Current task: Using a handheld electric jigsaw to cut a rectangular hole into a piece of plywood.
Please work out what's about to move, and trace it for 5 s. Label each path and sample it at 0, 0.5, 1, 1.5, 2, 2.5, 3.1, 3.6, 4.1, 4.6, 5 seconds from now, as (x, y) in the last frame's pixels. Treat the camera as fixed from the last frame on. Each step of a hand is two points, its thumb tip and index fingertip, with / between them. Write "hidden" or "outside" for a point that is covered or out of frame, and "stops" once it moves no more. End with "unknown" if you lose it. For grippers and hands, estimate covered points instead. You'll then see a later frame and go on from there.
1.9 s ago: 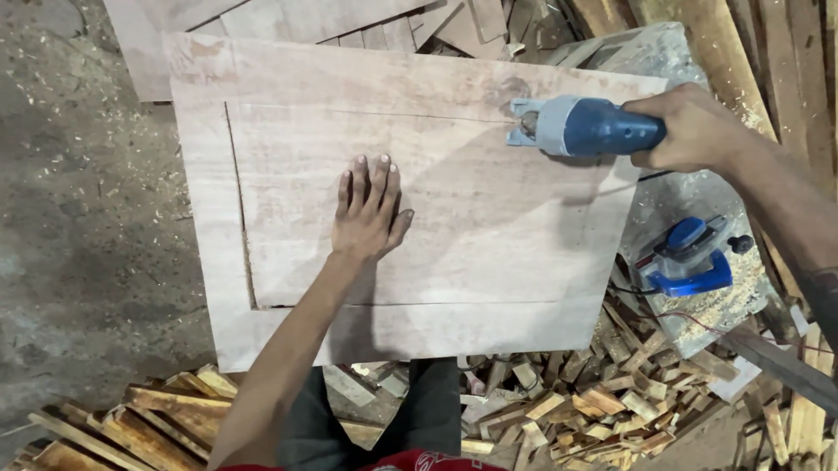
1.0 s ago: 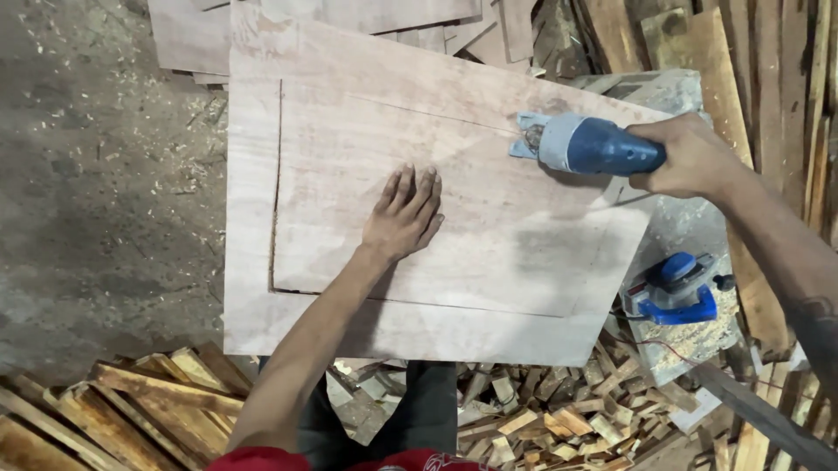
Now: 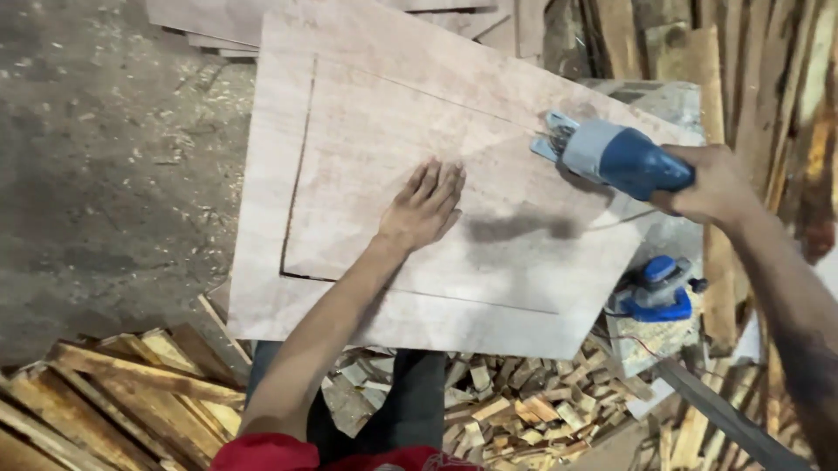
blue and grey electric jigsaw: (610, 157) (597, 148) (595, 144) (596, 141) (592, 134) (595, 132) (610, 158) (655, 185) (639, 137) (627, 126) (615, 116)
plywood sheet with rectangular cut: (439, 196) (438, 194) (434, 188) (438, 181) (441, 174) (438, 174) (448, 183) (455, 160) (462, 144) (442, 146) (441, 141)
left hand: (456, 211)/(459, 172) (457, 211)/(459, 170) (458, 211)/(461, 169) (464, 207)/(466, 166) (466, 202)/(471, 162) (468, 202)/(474, 161) (287, 129)/(255, 102) (339, 10)/(315, 1) (321, 7)/(302, 13) (315, 9)/(299, 17) (311, 23)/(296, 33)
right hand: (653, 198)/(647, 162) (636, 186)/(631, 149) (637, 180)/(632, 148) (640, 182)/(632, 151) (637, 179)/(632, 146) (637, 173)/(633, 144) (652, 200)/(645, 165) (673, 220)/(680, 185) (656, 171)/(662, 130) (656, 159)/(655, 122) (647, 148)/(648, 109)

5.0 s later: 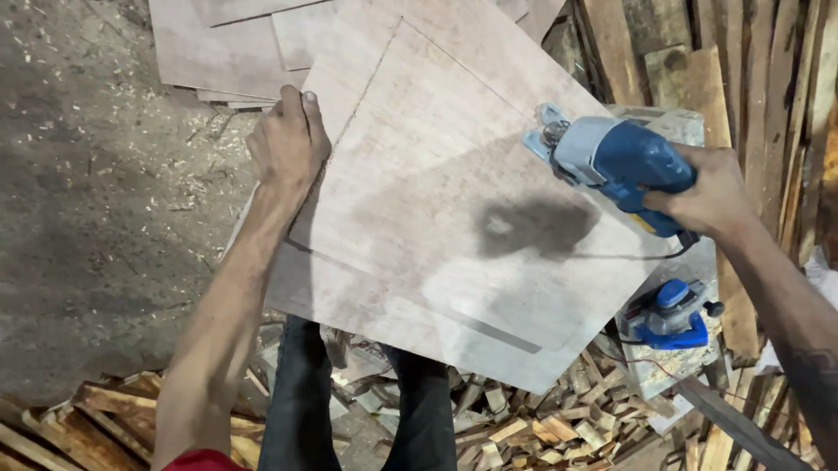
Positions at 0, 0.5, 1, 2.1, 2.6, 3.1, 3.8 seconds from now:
blue and grey electric jigsaw: (615, 166) (603, 151) (579, 128) (531, 85) (538, 68) (543, 53) (506, 46)
plywood sheet with rectangular cut: (443, 196) (445, 196) (446, 194) (420, 187) (396, 178) (399, 176) (384, 182)
left hand: (312, 96)/(298, 104) (309, 96)/(298, 107) (308, 99)/(297, 107) (307, 104)/(300, 111) (307, 99)/(297, 111) (316, 104)/(301, 115) (290, 105)/(278, 113)
right hand: (649, 199)/(648, 159) (633, 185)/(632, 140) (608, 160)/(601, 108) (558, 114)/(561, 71) unknown

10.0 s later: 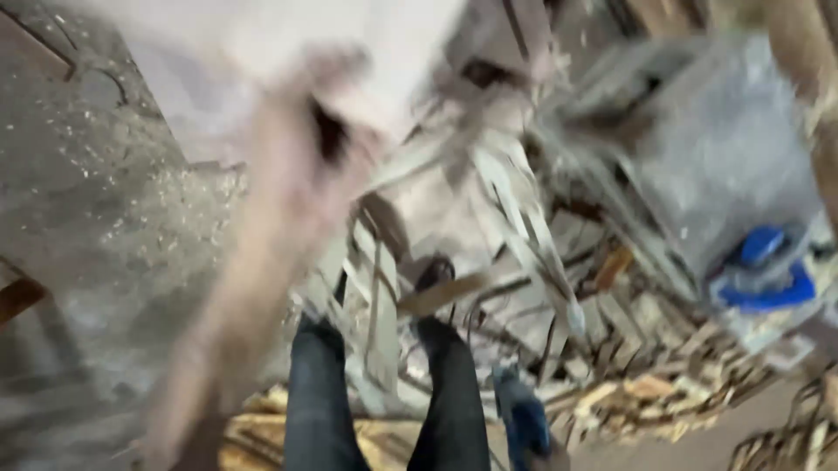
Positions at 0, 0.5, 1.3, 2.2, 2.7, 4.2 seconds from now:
blue and grey electric jigsaw: hidden (528, 463) (541, 430) (538, 427) (513, 447) (591, 424)
plywood sheet with two parallel lines: (327, 46) (425, 283) (288, 157) (328, 147) (328, 147) hidden
pale wooden frame stand: (439, 249) (439, 249) (439, 249) (390, 239) (387, 261) (406, 277)
left hand: (342, 91)/(366, 76) outside/(567, 457) (416, 283)/(418, 277) (505, 218)/(534, 223) (509, 260)/(527, 268) (513, 375)/(507, 366)

